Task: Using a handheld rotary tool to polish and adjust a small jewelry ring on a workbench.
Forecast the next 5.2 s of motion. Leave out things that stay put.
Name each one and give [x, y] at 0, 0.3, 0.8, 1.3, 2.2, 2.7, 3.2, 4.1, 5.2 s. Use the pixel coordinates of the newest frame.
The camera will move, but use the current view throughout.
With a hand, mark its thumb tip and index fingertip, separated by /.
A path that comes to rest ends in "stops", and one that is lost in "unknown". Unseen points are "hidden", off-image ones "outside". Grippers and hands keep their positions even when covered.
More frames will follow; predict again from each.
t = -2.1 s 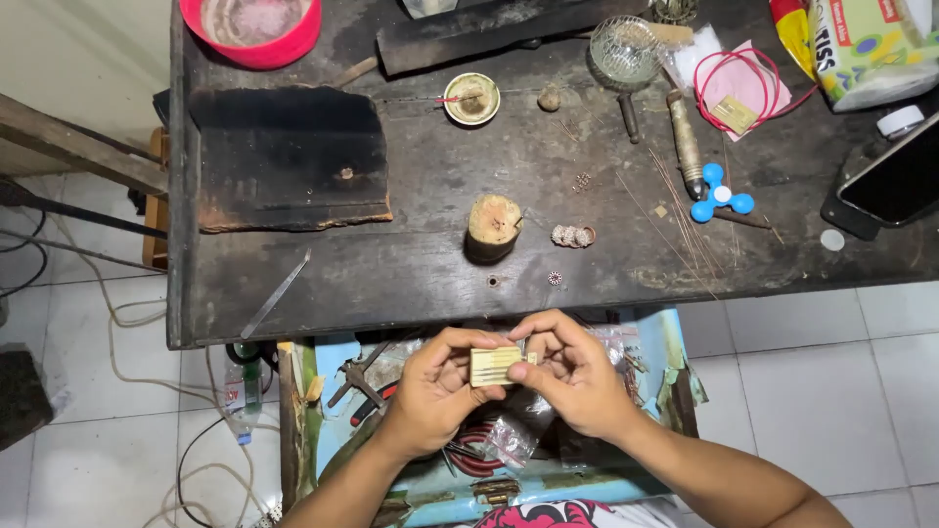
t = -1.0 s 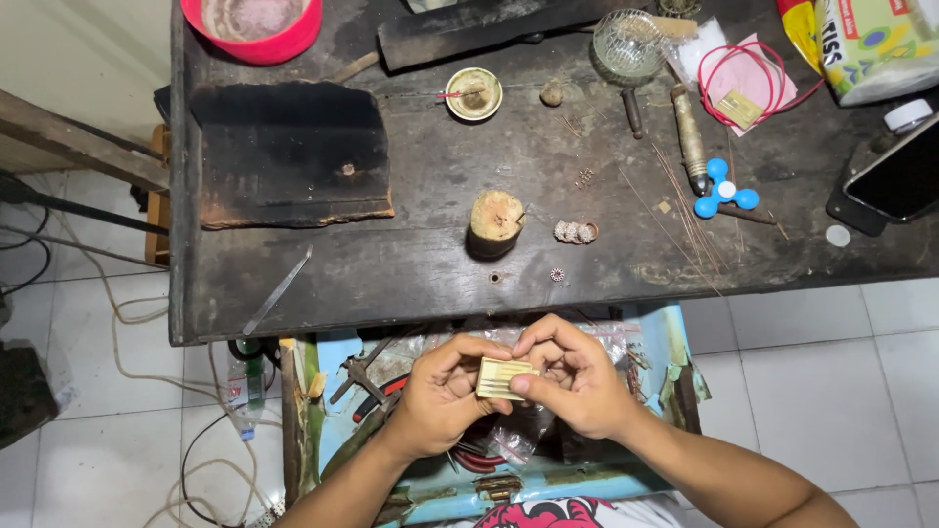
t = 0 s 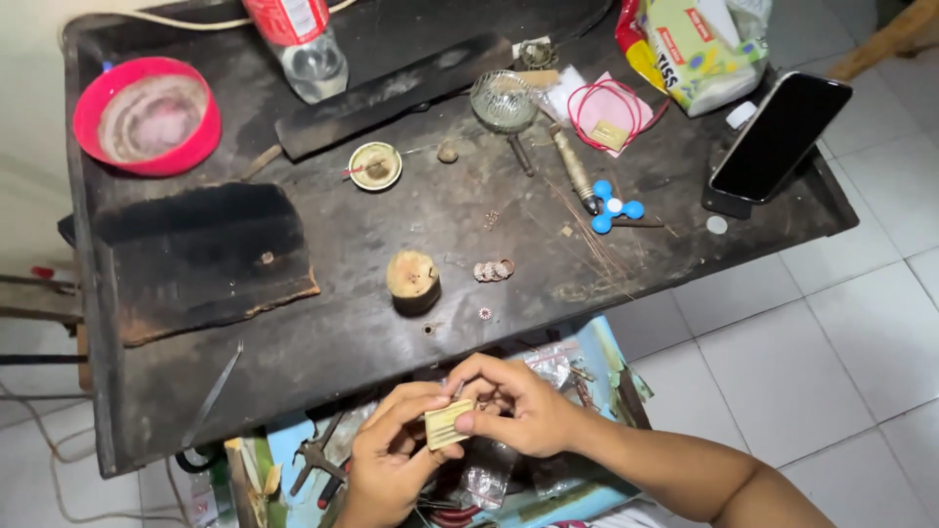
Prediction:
small yellow drill bit case: [449, 422] [593, 205] [632, 178] stops
gold rotary handpiece with black flexible shaft: hidden hidden outside outside outside [35, 447] [41, 501] [434, 486] [504, 397]
left hand: [459, 447]/[448, 402] [310, 402]/[269, 368] outside outside outside [71, 431]/[73, 432] [18, 493]/[80, 476] outside [503, 418]/[502, 372]
right hand: [455, 420]/[447, 396] [603, 213]/[609, 200] [660, 193]/[644, 170] [641, 234]/[645, 211] [658, 245]/[661, 220] [652, 248]/[655, 221] [637, 270]/[648, 238] [440, 524]/[428, 472] [516, 409]/[513, 366]

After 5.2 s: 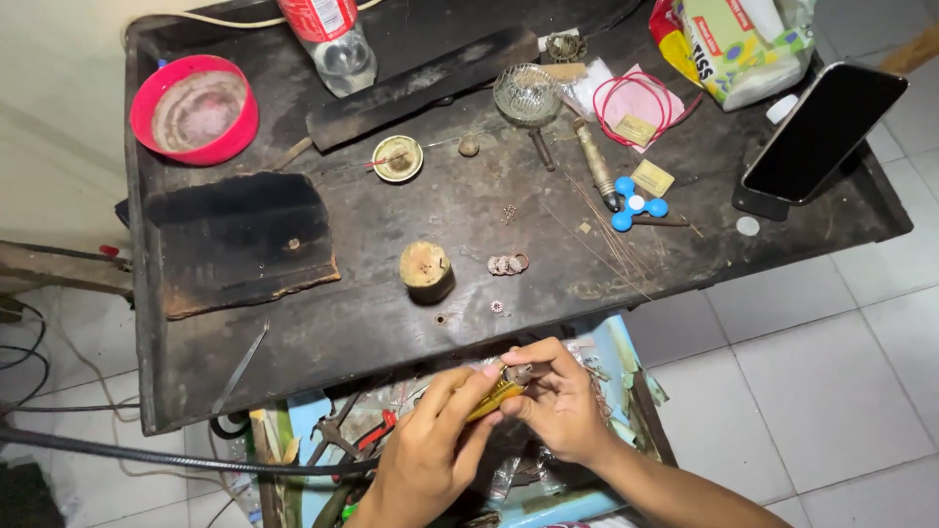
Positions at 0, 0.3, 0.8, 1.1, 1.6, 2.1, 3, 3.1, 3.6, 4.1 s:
gold rotary handpiece with black flexible shaft: [496, 395] [455, 386] [459, 386] [467, 389] [463, 389] stops
left hand: [494, 415]/[492, 370] [455, 399]/[461, 366] [459, 398]/[464, 366] [462, 401]/[468, 369] stops
right hand: [507, 407]/[508, 364] [540, 350]/[515, 330] [518, 350]/[522, 336] [523, 351]/[529, 345] [522, 356]/[528, 350] [503, 367]/[509, 361] [505, 370]/[501, 365] stops

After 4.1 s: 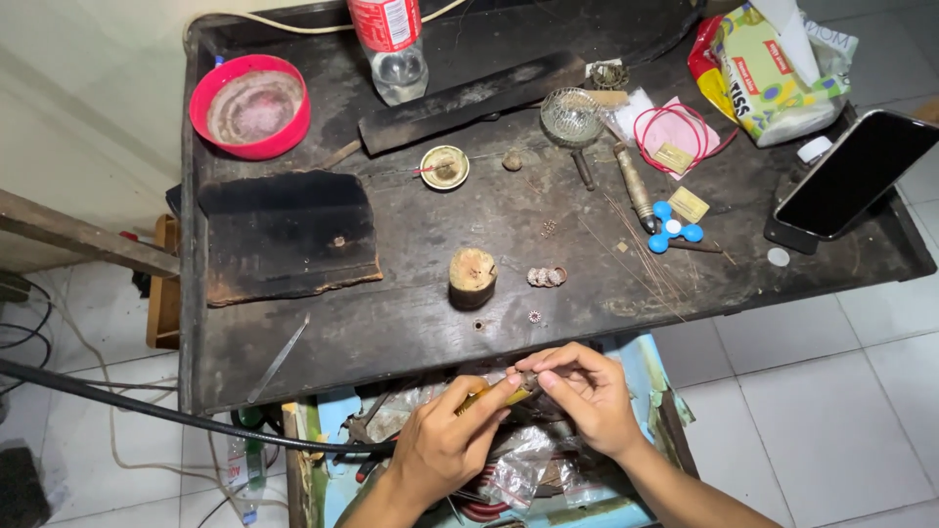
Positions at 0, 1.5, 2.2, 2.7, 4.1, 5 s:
left hand: [502, 408]/[516, 376] [502, 409]/[518, 381] [507, 412]/[520, 382] [504, 412]/[517, 382] [493, 415]/[495, 386] [495, 417]/[499, 388]
right hand: [543, 377]/[539, 372] [547, 379]/[543, 373] [551, 378]/[547, 374] [547, 382]/[541, 374] [519, 396]/[498, 371] [522, 395]/[505, 377]

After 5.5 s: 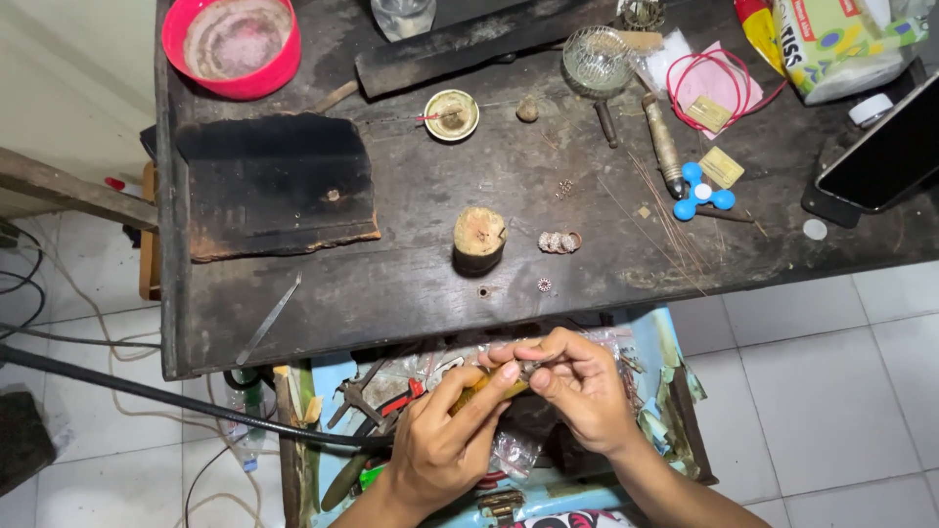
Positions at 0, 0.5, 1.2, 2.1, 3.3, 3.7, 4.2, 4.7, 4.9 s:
gold rotary handpiece with black flexible shaft: [499, 386] [494, 351] [570, 307] [569, 307] [548, 322] [549, 322] [542, 327] stops
left hand: [496, 394]/[513, 369] [493, 375]/[470, 322] [424, 459]/[418, 436] [499, 462]/[511, 455] [306, 348]/[304, 339] [370, 357]/[374, 343] [397, 362]/[399, 354] [403, 338]/[404, 330] [388, 343]/[389, 333]
right hand: [532, 376]/[519, 361] [533, 332]/[525, 302] [616, 295]/[612, 271] [616, 298]/[610, 275] [595, 311]/[589, 283] [597, 309]/[588, 283] [584, 318]/[575, 295] stops

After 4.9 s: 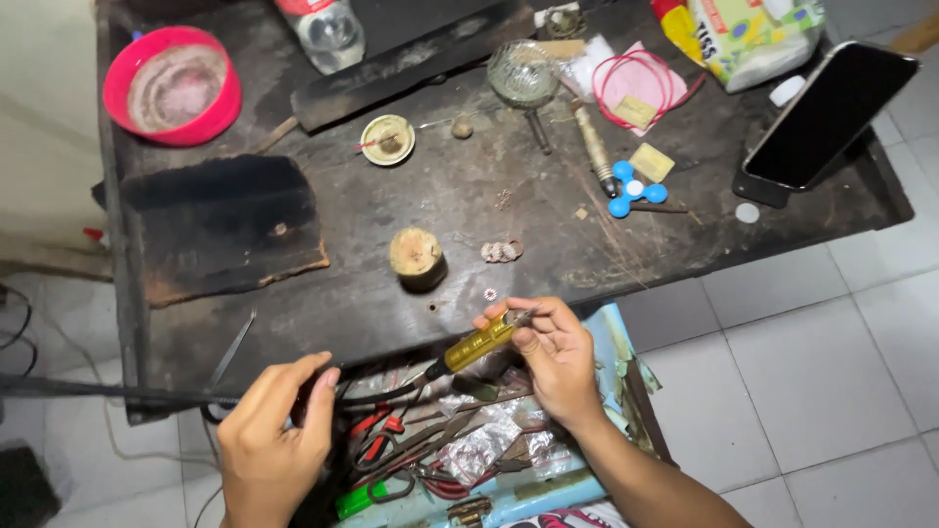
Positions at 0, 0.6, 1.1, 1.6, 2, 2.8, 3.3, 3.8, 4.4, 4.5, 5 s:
gold rotary handpiece with black flexible shaft: [480, 343] [495, 329] [490, 341] [484, 344] [483, 348] [481, 361] [483, 396] [487, 397] [466, 415] [461, 424] [423, 446]
long black slab: [411, 63] [411, 63] [420, 58] [431, 43] [415, 48] stops
black-handled chuck key: hidden hidden hidden [412, 76] [417, 79] [329, 53] [460, 395] [482, 397] [456, 421] [451, 422] [405, 452]
left hand: [327, 373]/[328, 362] [308, 311]/[318, 295] [347, 115]/[298, 76] [332, 75]/[318, 51] [401, 86]/[403, 69] [347, 75]/[317, 36] [448, 413]/[457, 390] [446, 429]/[469, 422] [471, 439]/[414, 459] [457, 440]/[411, 454] [432, 470]/[398, 438]
right hand: [517, 331]/[509, 309] [538, 315]/[530, 287] [529, 329]/[521, 308] [528, 331]/[517, 308] [526, 331]/[514, 311] [524, 352]/[516, 328] [511, 385]/[509, 361] [514, 393]/[502, 365] [480, 418]/[463, 393] [470, 430]/[447, 415] [455, 438]/[434, 406]

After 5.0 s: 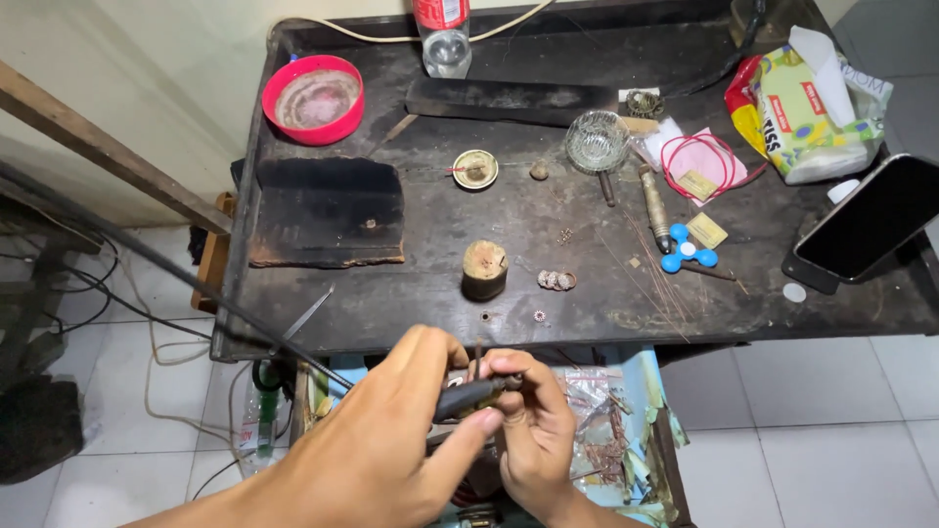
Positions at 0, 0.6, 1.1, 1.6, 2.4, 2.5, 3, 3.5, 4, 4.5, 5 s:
gold rotary handpiece with black flexible shaft: [481, 400] [493, 381] [491, 356] stops
black-handled chuck key: [472, 393] [394, 292] [380, 275] stops
left hand: [489, 417]/[463, 388] [403, 300]/[396, 290] [490, 367]/[496, 332] [496, 368]/[500, 339] stops
right hand: [511, 397]/[495, 372] [536, 371]/[544, 371] [536, 335]/[526, 323] [536, 337]/[533, 338] stops

